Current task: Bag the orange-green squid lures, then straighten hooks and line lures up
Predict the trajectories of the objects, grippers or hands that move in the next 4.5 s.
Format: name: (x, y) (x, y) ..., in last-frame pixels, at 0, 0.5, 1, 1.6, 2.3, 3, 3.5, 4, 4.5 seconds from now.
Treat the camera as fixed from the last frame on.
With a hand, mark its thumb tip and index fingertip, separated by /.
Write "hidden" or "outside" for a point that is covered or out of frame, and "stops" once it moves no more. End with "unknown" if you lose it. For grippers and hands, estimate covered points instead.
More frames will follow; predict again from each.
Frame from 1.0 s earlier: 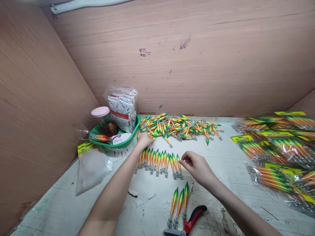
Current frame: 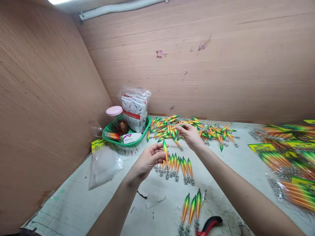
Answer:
orange-green squid lure: (165, 151) (201, 163) (210, 170) (202, 173) stops
orange-green squid lure: (179, 127) (218, 164) (228, 170) (210, 207) (202, 203) stops
orange-green squid lure: hidden hidden hidden hidden (187, 138) (186, 175) (173, 202) stops
orange-green squid lure: hidden hidden hidden hidden hidden (224, 140) (225, 139) (245, 159) (209, 174)
left hand: (169, 153)/(167, 149) (205, 166)/(203, 158) (213, 172)/(208, 164) (182, 145)/(184, 143) (186, 135)/(185, 136) (191, 175)/(187, 173) (173, 184)/(171, 177) (212, 184)/(211, 183) (189, 149)/(188, 149)
right hand: (175, 125)/(175, 127) (226, 159)/(210, 144) (234, 165)/(218, 150) (209, 197)/(213, 193) (197, 136)/(198, 136) (225, 132)/(222, 131) (228, 137)/(229, 135) (252, 155)/(243, 150) (204, 169)/(212, 163)

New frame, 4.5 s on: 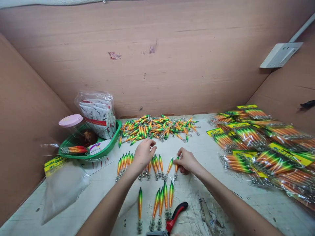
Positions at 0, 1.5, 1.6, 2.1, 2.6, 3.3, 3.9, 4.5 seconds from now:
orange-green squid lure: (170, 167) (159, 155) (159, 155) (156, 154) (153, 154) hidden hidden hidden
orange-green squid lure: (176, 166) (161, 155) (162, 155) (160, 153) (156, 153) hidden hidden hidden
bunch of orange-green squid lures: (140, 165) (137, 156) (138, 156) (136, 157) (137, 156) (144, 151) (139, 152) (139, 152)
left hand: (155, 148)/(156, 148) (145, 176)/(148, 154) (136, 179)/(139, 155) (125, 179)/(127, 156) (132, 170)/(131, 150) (144, 158)/(145, 146) (171, 131)/(172, 131) (171, 129)/(168, 135)
right hand: (173, 162)/(178, 155) (160, 168)/(162, 158) (159, 168)/(161, 158) (156, 165)/(158, 156) (150, 166)/(156, 155) (158, 150)/(161, 144) (177, 127)/(178, 123) (189, 132)/(189, 131)

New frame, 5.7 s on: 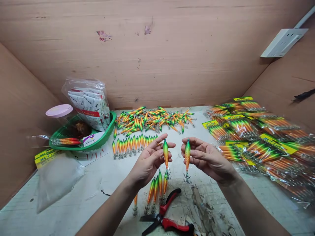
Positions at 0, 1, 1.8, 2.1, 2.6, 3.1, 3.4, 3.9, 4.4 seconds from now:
orange-green squid lure: (166, 154) (164, 141) stops
orange-green squid lure: (188, 155) (170, 144) (171, 140) stops
orange-green squid lure: hidden hidden hidden (164, 107) (161, 104) (168, 125) (170, 137) (180, 145) (180, 148)
orange-green squid lure: hidden hidden hidden (182, 113) (190, 109) (192, 117) (198, 125) (193, 139) (198, 138)
left hand: (166, 150)/(167, 135) (164, 141)/(165, 134) (172, 116)/(169, 113) (167, 109)/(164, 107) (164, 106)/(164, 104) (171, 126)/(168, 127) (177, 137)/(172, 137) (188, 146)/(181, 146) (188, 149)/(184, 151)
right hand: (191, 152)/(185, 142) (166, 136)/(166, 136) (173, 121)/(175, 120) (181, 112)/(183, 111) (190, 102)/(191, 102) (191, 115)/(195, 116) (203, 120)/(203, 121) (193, 136)/(196, 137) (196, 140)/(195, 140)

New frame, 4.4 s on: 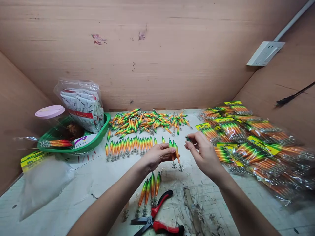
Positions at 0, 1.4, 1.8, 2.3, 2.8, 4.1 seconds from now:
orange-green squid lure: (171, 149) (180, 161) (180, 161) (160, 153) (155, 152) (185, 148)
orange-green squid lure: (176, 151) (190, 160) (191, 160) (172, 145) (161, 144) hidden
orange-green squid lure: (188, 140) (196, 157) (196, 158) (174, 137) hidden hidden
left hand: (179, 150)/(175, 153) (182, 161)/(185, 152) (183, 161)/(186, 153) (163, 150)/(159, 147) (154, 148)/(150, 146) (178, 140)/(177, 141)
right hand: (186, 142)/(186, 141) (190, 151)/(185, 151) (192, 152)/(185, 152) (168, 137)/(169, 137) (158, 138)/(161, 136) (186, 139)/(185, 137)

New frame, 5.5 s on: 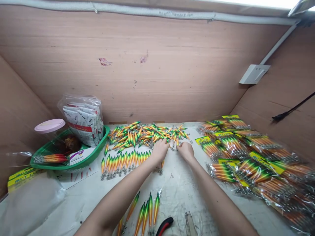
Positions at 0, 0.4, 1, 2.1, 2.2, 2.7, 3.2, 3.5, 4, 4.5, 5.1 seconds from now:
orange-green squid lure: hidden (171, 137) (165, 146) (168, 159) (169, 165) (166, 159) (164, 163) hidden hidden hidden hidden
orange-green squid lure: hidden hidden (192, 134) (188, 138) (189, 139) (194, 151) (167, 164) (167, 165) (167, 165) hidden hidden
orange-green squid lure: hidden hidden hidden hidden hidden hidden hidden hidden (181, 135) (189, 164) (175, 162)
orange-green squid lure: hidden hidden hidden hidden hidden hidden hidden (181, 144) (195, 152) (200, 163) (183, 162)
left hand: (167, 150)/(168, 148) (173, 142)/(172, 141) (168, 147)/(165, 147) (169, 152)/(167, 148) (174, 153)/(172, 149) (170, 158)/(170, 154) (161, 156)/(165, 154) (178, 142)/(177, 140) (185, 134)/(182, 133) (190, 159)/(188, 157) (175, 158)/(175, 152)
right hand: (177, 145)/(178, 144) (184, 143)/(185, 142) (195, 132)/(195, 132) (190, 135)/(189, 133) (192, 134)/(190, 133) (199, 146)/(196, 142) (170, 153)/(171, 152) (180, 145)/(180, 142) (188, 147)/(191, 149) (202, 159)/(197, 154) (178, 154)/(178, 154)

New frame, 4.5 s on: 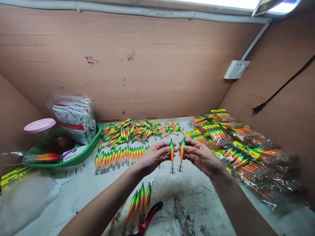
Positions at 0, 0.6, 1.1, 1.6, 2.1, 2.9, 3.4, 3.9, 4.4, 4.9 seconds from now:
orange-green squid lure: (172, 151) (165, 154) (160, 155) (160, 155) (160, 155) hidden hidden hidden hidden hidden
orange-green squid lure: (182, 151) (173, 154) (165, 155) (165, 155) (165, 155) (165, 155) hidden hidden hidden hidden
orange-green squid lure: hidden hidden hidden (172, 132) (171, 132) (170, 142) (169, 145) (171, 150) (170, 156) (164, 153)
orange-green squid lure: hidden hidden hidden (182, 128) (181, 135) (180, 146) (181, 151) (182, 153) (177, 158) (170, 155)
orange-green squid lure: hidden hidden hidden hidden hidden hidden hidden hidden (163, 135) (167, 143)
left hand: (174, 148)/(174, 146) (166, 150)/(166, 145) (166, 137)/(165, 136) (170, 129)/(168, 126) (169, 125)/(167, 123) (171, 140)/(172, 135) (170, 143)/(173, 135) (170, 147)/(174, 141) (173, 149)/(170, 145) (168, 134)/(167, 131)
right hand: (184, 147)/(181, 144) (169, 146)/(169, 147) (175, 132)/(177, 131) (181, 127)/(182, 127) (178, 132)/(178, 132) (181, 145)/(178, 143) (183, 149)/(179, 147) (180, 149)/(177, 148) (170, 152)/(171, 150) (169, 144)/(170, 142)

